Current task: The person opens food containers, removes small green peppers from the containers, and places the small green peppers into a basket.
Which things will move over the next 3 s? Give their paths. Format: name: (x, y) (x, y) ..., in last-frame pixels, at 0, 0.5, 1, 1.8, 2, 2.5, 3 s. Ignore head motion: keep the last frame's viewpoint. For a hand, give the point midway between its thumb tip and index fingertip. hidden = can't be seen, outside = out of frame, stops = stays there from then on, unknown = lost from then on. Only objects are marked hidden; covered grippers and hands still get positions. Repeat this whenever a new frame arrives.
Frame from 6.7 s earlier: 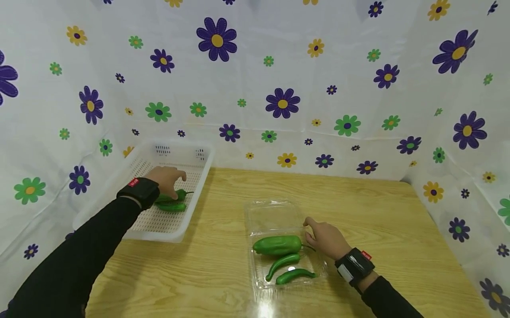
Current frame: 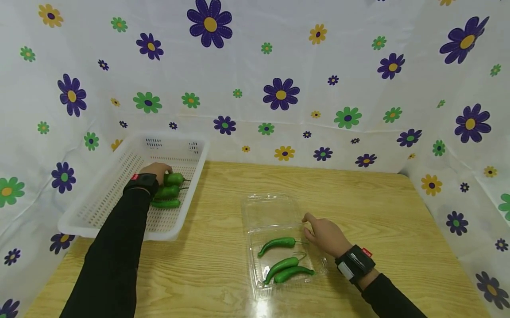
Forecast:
left hand: (165, 175) (164, 171) (176, 166) (272, 250) (275, 256) stops

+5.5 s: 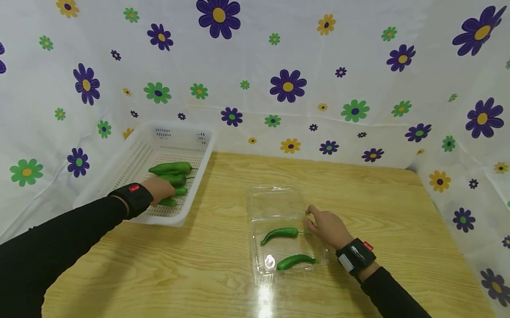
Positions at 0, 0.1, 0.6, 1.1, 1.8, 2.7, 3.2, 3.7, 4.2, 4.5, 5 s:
slim curved dark green pepper: (296, 259) (296, 259) (296, 259) (296, 259) (296, 259) (292, 255) (292, 255) (293, 244) (249, 212) (216, 177) (181, 140)
left hand: (161, 199) (161, 199) (163, 198) (164, 177) (267, 238) (273, 247) (275, 245) (276, 238) (236, 212) (206, 178) (175, 144)

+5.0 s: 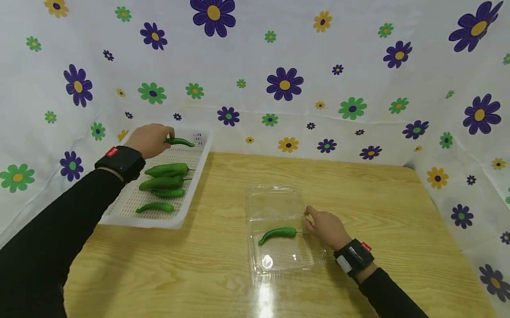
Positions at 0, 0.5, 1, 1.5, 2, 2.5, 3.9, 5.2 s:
slim curved dark green pepper: (177, 140) (175, 146) (181, 156) (182, 162) stops
left hand: (170, 144) (170, 147) (175, 156) (177, 161) (175, 160) (179, 147) (269, 228) (273, 233)

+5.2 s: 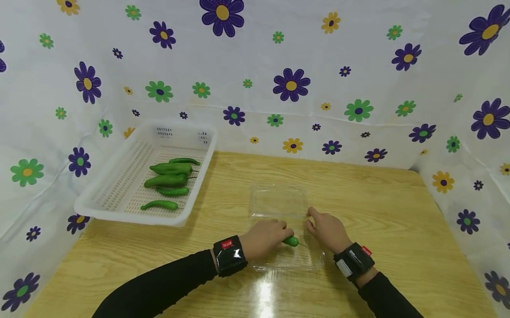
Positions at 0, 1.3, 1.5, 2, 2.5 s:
slim green pepper with a hooked tip: (287, 239) (143, 167) (140, 168) (140, 176) hidden
left hand: (277, 234) (145, 169) (141, 170) (138, 180) unknown

